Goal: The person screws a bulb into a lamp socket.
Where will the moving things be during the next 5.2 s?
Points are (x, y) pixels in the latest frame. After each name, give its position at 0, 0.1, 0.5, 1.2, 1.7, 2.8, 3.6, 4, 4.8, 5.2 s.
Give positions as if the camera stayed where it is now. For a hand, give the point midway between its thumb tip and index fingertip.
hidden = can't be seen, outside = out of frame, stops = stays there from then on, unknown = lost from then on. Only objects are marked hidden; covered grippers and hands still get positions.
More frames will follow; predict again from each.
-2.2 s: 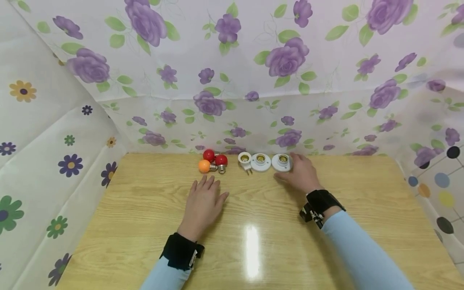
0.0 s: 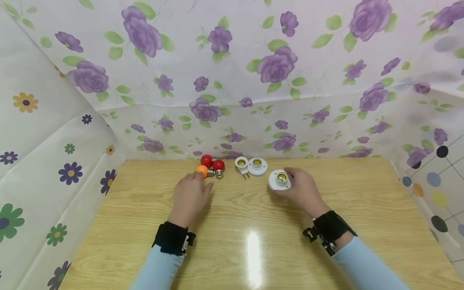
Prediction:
round white lamp socket: (280, 180) (279, 182) (277, 187) (273, 189) (270, 186) (263, 187) stops
orange light bulb: (203, 171) (203, 171) (206, 172) (206, 173) (202, 179) (232, 165) (253, 169) (259, 175) stops
left hand: (206, 180) (205, 177) (206, 168) (206, 172) (198, 177) (236, 164) (254, 168) (259, 174) stops
right hand: (276, 179) (275, 181) (272, 186) (268, 188) (265, 186) (258, 186) (254, 187) (254, 189) (253, 186) (252, 185)

